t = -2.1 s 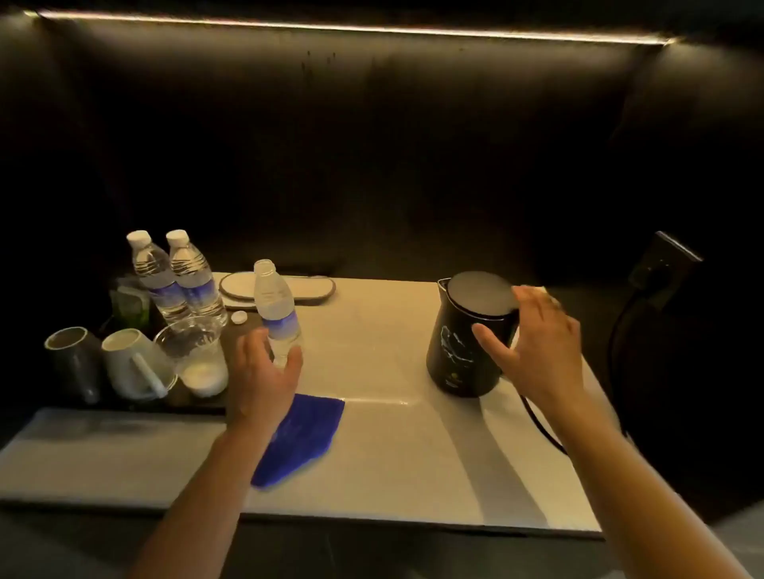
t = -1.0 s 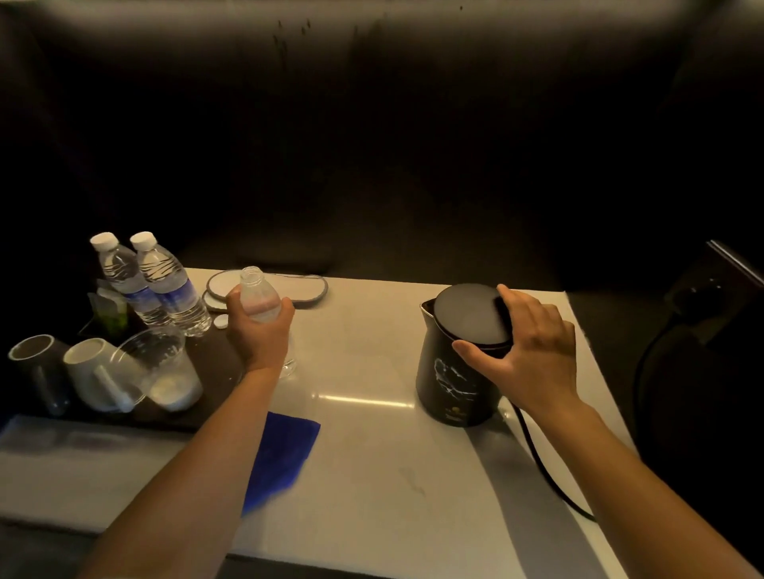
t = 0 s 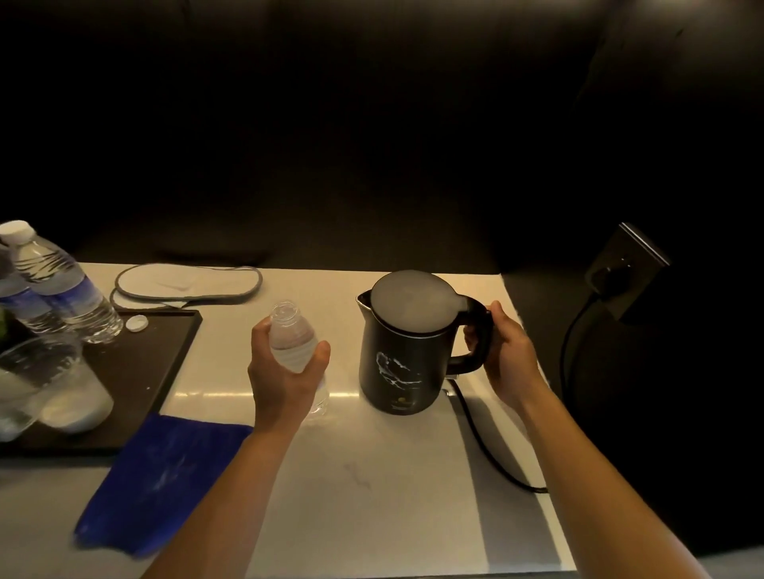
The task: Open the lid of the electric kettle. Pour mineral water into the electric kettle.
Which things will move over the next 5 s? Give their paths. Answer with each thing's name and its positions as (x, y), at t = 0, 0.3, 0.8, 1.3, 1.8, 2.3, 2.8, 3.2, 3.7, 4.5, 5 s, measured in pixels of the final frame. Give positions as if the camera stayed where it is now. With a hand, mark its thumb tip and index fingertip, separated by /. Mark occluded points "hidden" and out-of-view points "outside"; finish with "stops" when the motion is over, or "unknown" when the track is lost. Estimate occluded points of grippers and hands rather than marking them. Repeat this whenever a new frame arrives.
uncapped clear water bottle with blue label: (298, 357) (300, 355) (298, 356) (297, 337) (302, 311) (300, 285) (304, 283) (304, 280) (303, 279) (300, 283) (305, 301)
left hand: (328, 343)/(282, 315) (329, 342)/(281, 315) (327, 347)/(281, 331) (330, 339)/(293, 304) (337, 326)/(337, 283) (339, 307)/(344, 268) (342, 308)/(349, 260) (342, 305)/(349, 258) (342, 303)/(349, 252) (340, 306)/(345, 261) (344, 312)/(341, 279)
right hand: (492, 304)/(470, 326) (492, 303)/(468, 322) (428, 316)/(450, 264) (485, 290)/(466, 266) (478, 287)/(461, 274) (478, 287)/(465, 269) (477, 287)/(463, 274) (476, 285)/(463, 270) stops

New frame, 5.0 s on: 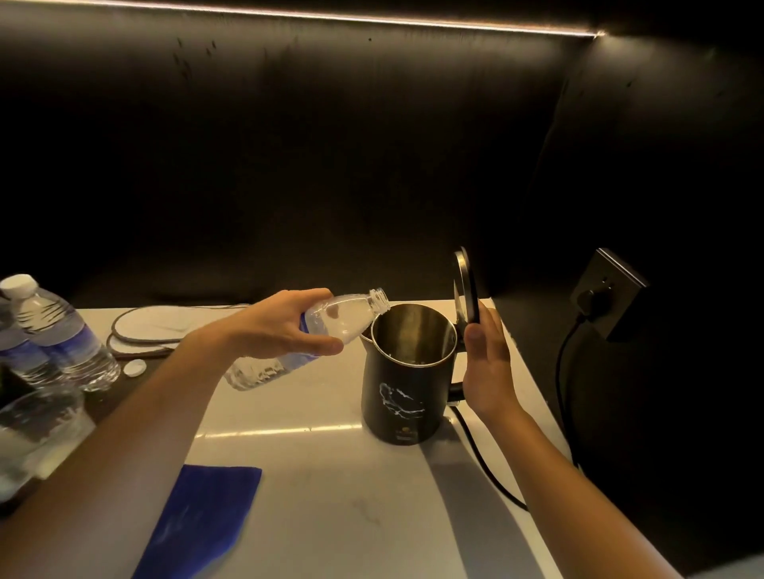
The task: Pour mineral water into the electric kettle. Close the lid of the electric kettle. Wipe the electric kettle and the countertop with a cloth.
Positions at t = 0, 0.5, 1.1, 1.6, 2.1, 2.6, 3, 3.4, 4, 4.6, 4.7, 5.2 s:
uncapped clear water bottle with blue label: (308, 338) (285, 354) (265, 358) stops
blue cloth: (191, 522) (191, 522) (191, 522) (191, 522) (191, 522) (191, 522) (153, 559) (194, 565) (430, 462) (406, 420) (406, 421) (385, 414)
left hand: (348, 347)/(341, 314) (308, 349)/(285, 328) (290, 354)/(239, 331) (376, 356)/(382, 341) (376, 357)/(382, 341) (276, 425)/(266, 409) (234, 489)/(201, 457) (230, 504)/(220, 482) (399, 374)/(373, 345) (376, 370)/(367, 350) (388, 368)/(363, 345) (360, 336)/(387, 343)
right hand: (477, 318)/(459, 297) (476, 324)/(462, 299) (468, 320)/(456, 301) (438, 312)/(436, 268) (396, 356)/(408, 296) (400, 354)/(412, 293) (400, 349)/(413, 295) (398, 343)/(421, 295) (398, 340)/(422, 297) (400, 340)/(419, 297) stops

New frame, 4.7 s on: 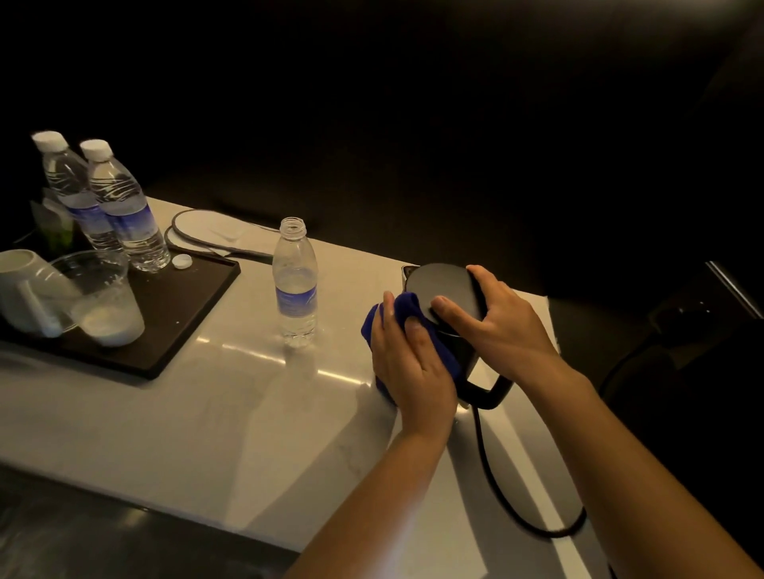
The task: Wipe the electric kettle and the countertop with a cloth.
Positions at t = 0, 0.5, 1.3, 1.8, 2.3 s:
blue cloth: (407, 341) (391, 344) (384, 326) (385, 344) (394, 375)
left hand: (413, 324)/(394, 295) (394, 288)/(421, 303) (423, 284)/(431, 306) (386, 309)/(409, 320) (373, 348)/(395, 352)
right hand: (436, 299)/(467, 263) (439, 298)/(463, 260) (461, 282)/(459, 259) stops

